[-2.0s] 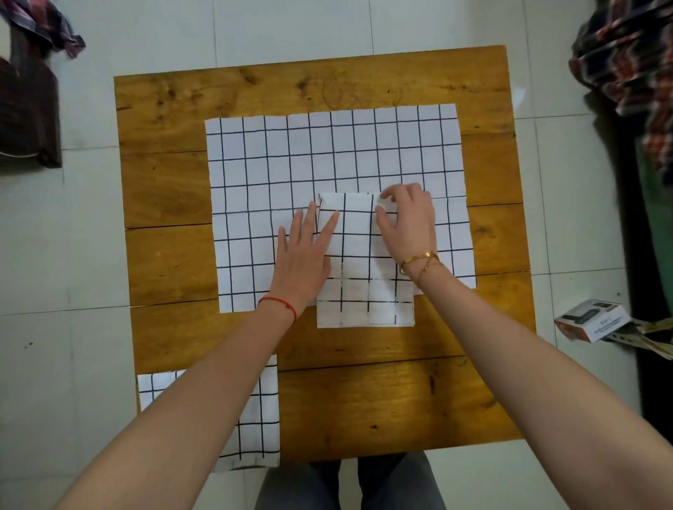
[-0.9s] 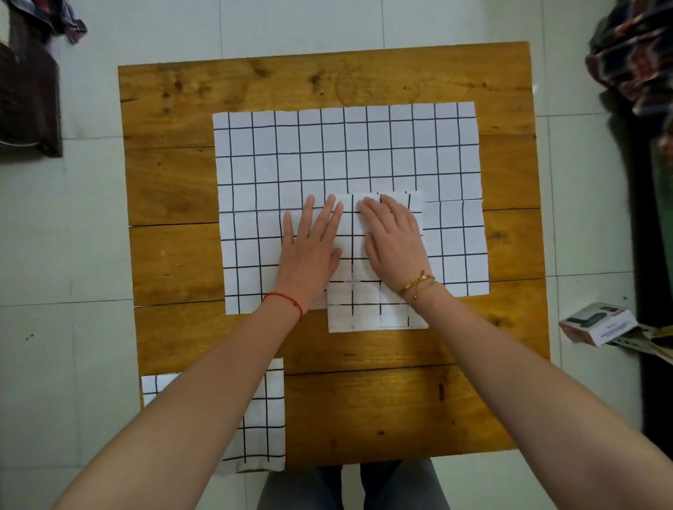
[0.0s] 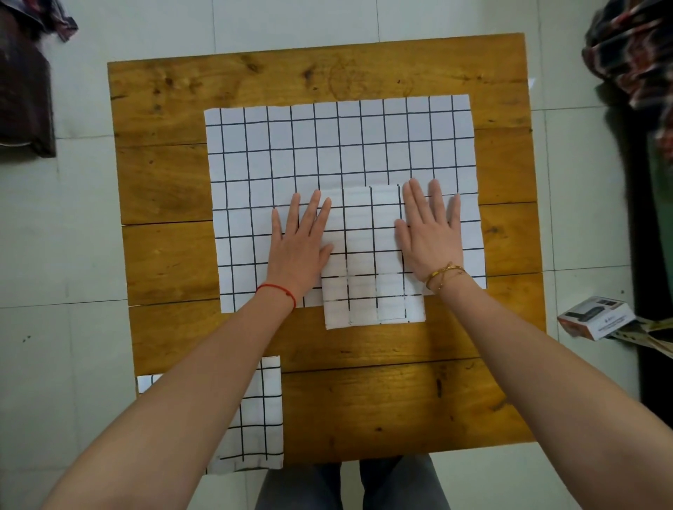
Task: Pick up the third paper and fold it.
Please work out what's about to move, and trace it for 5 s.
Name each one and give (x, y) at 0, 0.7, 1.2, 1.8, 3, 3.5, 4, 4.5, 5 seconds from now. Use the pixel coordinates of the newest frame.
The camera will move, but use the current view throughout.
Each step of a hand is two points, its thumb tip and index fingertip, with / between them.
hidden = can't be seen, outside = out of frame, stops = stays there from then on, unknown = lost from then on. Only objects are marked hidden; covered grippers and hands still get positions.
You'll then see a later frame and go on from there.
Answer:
white grid-patterned paper: (370, 256) (370, 256) (370, 256) (370, 256) (372, 282) (372, 292) stops
left hand: (330, 239)/(322, 198) (319, 286)/(318, 249) (323, 348)/(326, 314) (322, 296)/(321, 266) (314, 288)/(323, 266) (300, 289)/(314, 265) (329, 310)/(334, 271) (337, 317)/(332, 272) (335, 320)/(330, 277)
right hand: (401, 219)/(411, 185) (357, 249)/(337, 216) (359, 255)/(337, 216) (393, 207)/(391, 181) (407, 274)/(398, 266) (406, 328)/(392, 304) (364, 304)/(359, 270) (364, 304)/(363, 267) (405, 302)/(412, 265)

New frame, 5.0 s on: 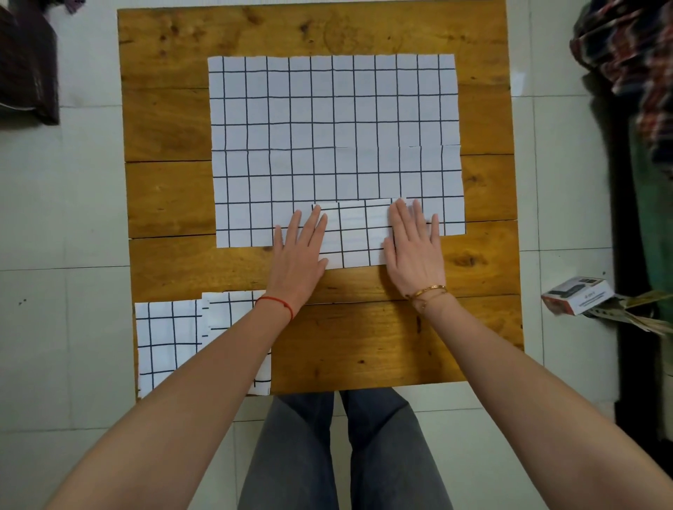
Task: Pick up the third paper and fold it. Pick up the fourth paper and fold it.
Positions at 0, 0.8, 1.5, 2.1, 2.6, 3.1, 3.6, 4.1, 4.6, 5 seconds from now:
white grid-patterned paper: (361, 232) (361, 232) (361, 232) (361, 235) (347, 251) (320, 305) (308, 338) stops
left hand: (324, 256)/(321, 214) (309, 298)/(317, 265) (318, 264)/(309, 251) (323, 253)/(318, 260) (300, 247)/(291, 235) (285, 278)/(287, 255) (270, 303)/(282, 292) (265, 303)/(280, 293) (220, 241)/(229, 219) (219, 237)/(228, 216)
right hand: (389, 237)/(396, 205) (377, 294)/(375, 262) (389, 208)/(386, 197) (377, 203)/(375, 193) (380, 235)/(375, 226) (346, 303)/(357, 307) (331, 339)/(339, 347) (327, 341)/(340, 345) (308, 259)/(314, 251) (268, 234)/(272, 221)

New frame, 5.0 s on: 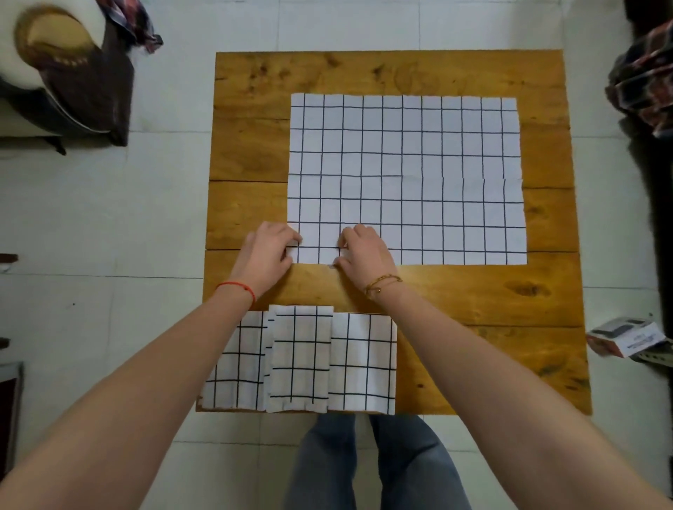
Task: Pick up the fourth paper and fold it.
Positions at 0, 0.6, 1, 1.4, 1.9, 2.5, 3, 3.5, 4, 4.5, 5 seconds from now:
white grid-patterned paper: (405, 177) (407, 177) (416, 183) (461, 173) (509, 159) (641, 62) outside outside outside (585, 183) (475, 261)
left hand: (292, 254)/(301, 235) (303, 258)/(307, 244) (318, 246)/(338, 226) (401, 215)/(405, 204) (536, 116)/(501, 117) outside outside unknown
right hand: (338, 254)/(342, 242) (350, 246)/(350, 247) (388, 247)/(389, 246) (412, 259)/(426, 204) outside unknown

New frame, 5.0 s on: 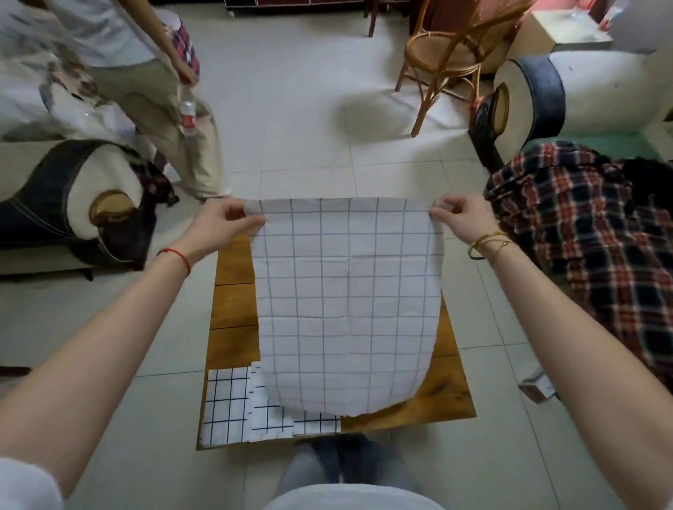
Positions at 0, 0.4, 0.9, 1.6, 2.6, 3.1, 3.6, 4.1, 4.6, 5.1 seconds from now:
white grid-patterned paper: (347, 305) (336, 292) (322, 283) (325, 289) stops
left hand: (266, 217)/(266, 219) (272, 220)/(269, 218) (261, 239)/(265, 236) (271, 309)/(276, 303) (269, 263)/(265, 268) (272, 263)/(273, 267) (276, 272)/(269, 269) (294, 279)/(290, 260) (294, 284)/(284, 262) (294, 285)/(284, 262)
right hand: (431, 208)/(432, 213) (401, 216)/(403, 219) (380, 229)/(381, 234) (382, 303)/(375, 297) (373, 252)/(376, 259) (370, 256)/(371, 260) (370, 256)/(378, 254) (309, 279)/(309, 261) (301, 280)/(300, 264) (365, 266)/(373, 253)

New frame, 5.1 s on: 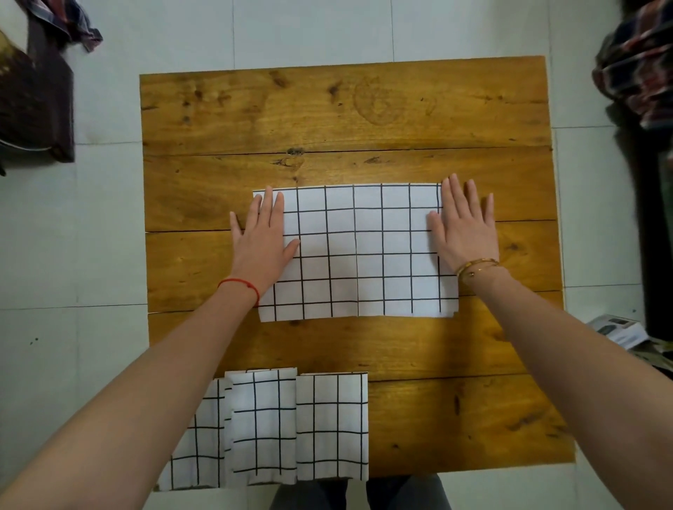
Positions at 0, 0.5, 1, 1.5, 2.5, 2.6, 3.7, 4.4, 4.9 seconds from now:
white grid-patterned paper: (356, 251) (356, 251) (356, 251) (357, 252) (354, 260) (370, 261) (391, 254) (377, 261) (378, 262)
left hand: (296, 236)/(276, 192) (305, 245)/(302, 213) (289, 261)/(260, 239) (275, 252)/(259, 257) (323, 244)/(318, 219) (353, 242)/(341, 207) (346, 287)/(348, 243) (343, 304)/(333, 259) (342, 250)/(338, 204)
right hand: (434, 211)/(450, 181) (430, 219)/(437, 199) (417, 220)/(421, 190) (363, 261)/(362, 215) (348, 269)/(351, 232) (374, 249)/(371, 233) (443, 237)/(444, 246) (429, 247)/(434, 239) (384, 232)/(384, 197)

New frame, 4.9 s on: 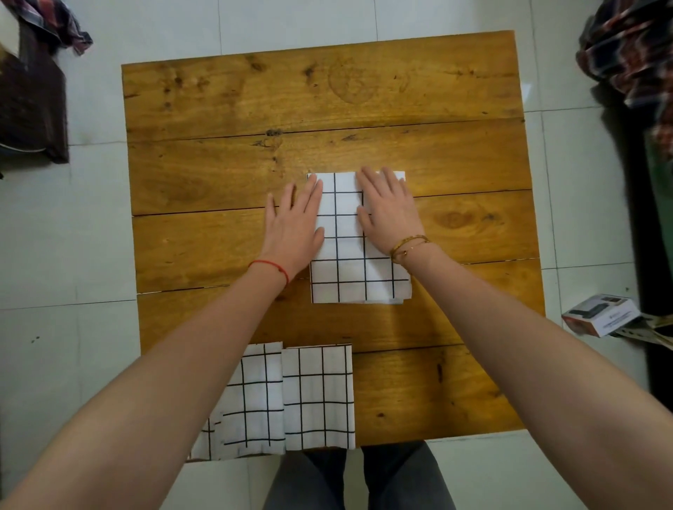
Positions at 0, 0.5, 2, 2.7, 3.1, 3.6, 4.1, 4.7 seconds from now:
left hand: (322, 225)/(316, 180) (323, 226)/(321, 177) (307, 326)/(319, 291) (309, 268)/(316, 242) (307, 257)/(310, 240) (315, 248)/(307, 243) (326, 252)/(317, 246) (318, 240)/(308, 233)
right hand: (362, 206)/(361, 172) (359, 208)/(364, 179) (354, 218)/(354, 186) (388, 180)/(386, 163) (395, 192)/(404, 178) (398, 234)/(408, 238) (399, 236)/(410, 234) (420, 232)/(426, 201)

